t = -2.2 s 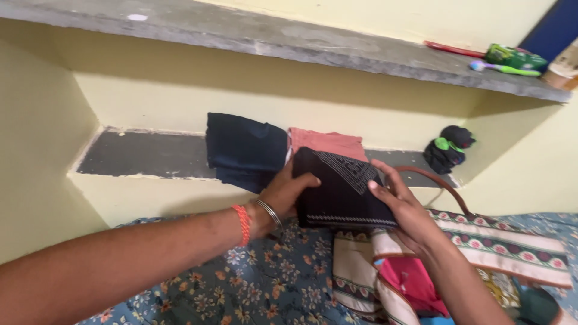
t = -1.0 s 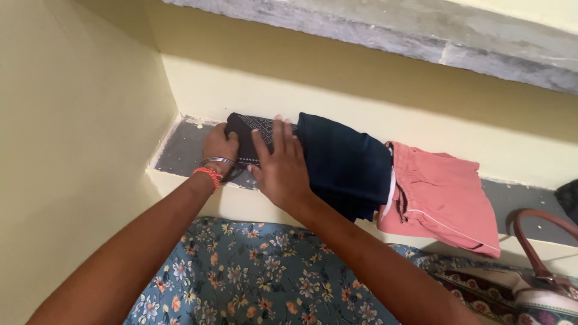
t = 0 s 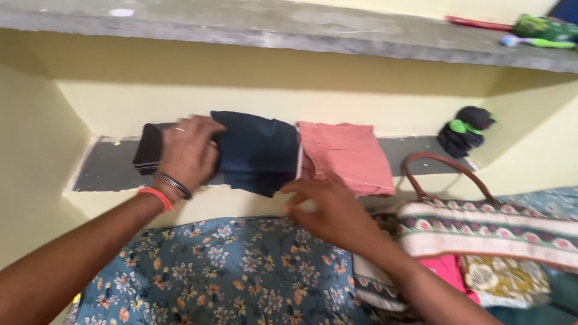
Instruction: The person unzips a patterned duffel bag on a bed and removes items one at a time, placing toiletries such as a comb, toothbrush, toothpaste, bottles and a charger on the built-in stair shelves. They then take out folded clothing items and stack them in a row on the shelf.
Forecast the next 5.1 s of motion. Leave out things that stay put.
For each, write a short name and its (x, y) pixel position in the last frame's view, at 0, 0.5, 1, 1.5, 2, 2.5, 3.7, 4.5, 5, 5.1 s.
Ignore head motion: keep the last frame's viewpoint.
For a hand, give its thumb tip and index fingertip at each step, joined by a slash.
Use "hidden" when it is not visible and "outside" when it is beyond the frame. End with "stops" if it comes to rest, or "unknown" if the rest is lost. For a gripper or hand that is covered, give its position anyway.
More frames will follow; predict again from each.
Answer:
mustard floral folded garment: (503, 280) (503, 280) (539, 288) (543, 288) (548, 301) outside (221, 143) (183, 139) (185, 152) (184, 153)
left hand: (210, 150)/(219, 133) (429, 296)/(452, 296) (445, 318)/(472, 310) (428, 314)/(441, 303) (521, 277)/(506, 286) (551, 310)/(543, 289) (176, 128)/(172, 121) (147, 131)/(132, 126) (181, 131)/(175, 110) (181, 133)/(176, 112)
right hand: (290, 213)/(289, 194) (511, 277)/(508, 258) (488, 302)/(496, 270) (519, 297)/(523, 271) outside outside (263, 137)/(266, 135) (213, 128)/(228, 104) (187, 134)/(183, 116) (189, 135)/(184, 117)

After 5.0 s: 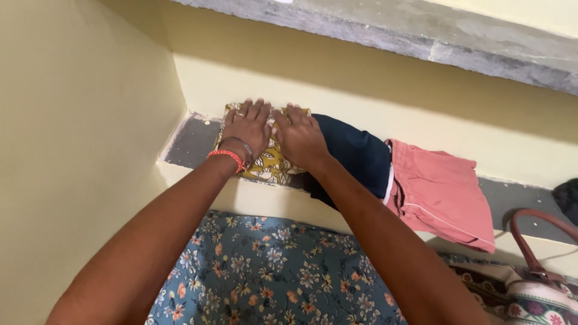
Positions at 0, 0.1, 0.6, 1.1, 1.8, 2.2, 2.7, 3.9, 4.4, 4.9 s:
left hand: (268, 127)/(267, 104) (268, 128)/(268, 106) (270, 129)/(267, 112) (268, 123)/(263, 106) (491, 281)/(499, 273) outside outside outside outside (526, 192)/(529, 176)
right hand: (275, 131)/(275, 112) (276, 133)/(276, 113) (278, 135)/(277, 117) (329, 173)/(324, 160) outside outside outside outside outside outside

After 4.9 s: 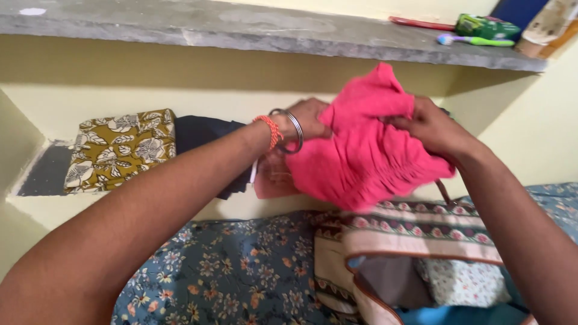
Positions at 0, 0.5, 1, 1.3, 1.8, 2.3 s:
bright pink garment: (366, 144) (298, 129) (311, 145) (305, 151) (306, 149) (304, 154)
left hand: (332, 137)/(337, 124) (282, 156)/(292, 139) (307, 144)/(302, 119) (301, 161)/(297, 134) (302, 160)/(298, 131) (365, 196)/(380, 181)
right hand: (389, 123)/(377, 112) (338, 140)/(322, 120) (343, 130)/(340, 116) (300, 147)/(301, 128) (314, 157)/(310, 137) (432, 296)/(437, 284)

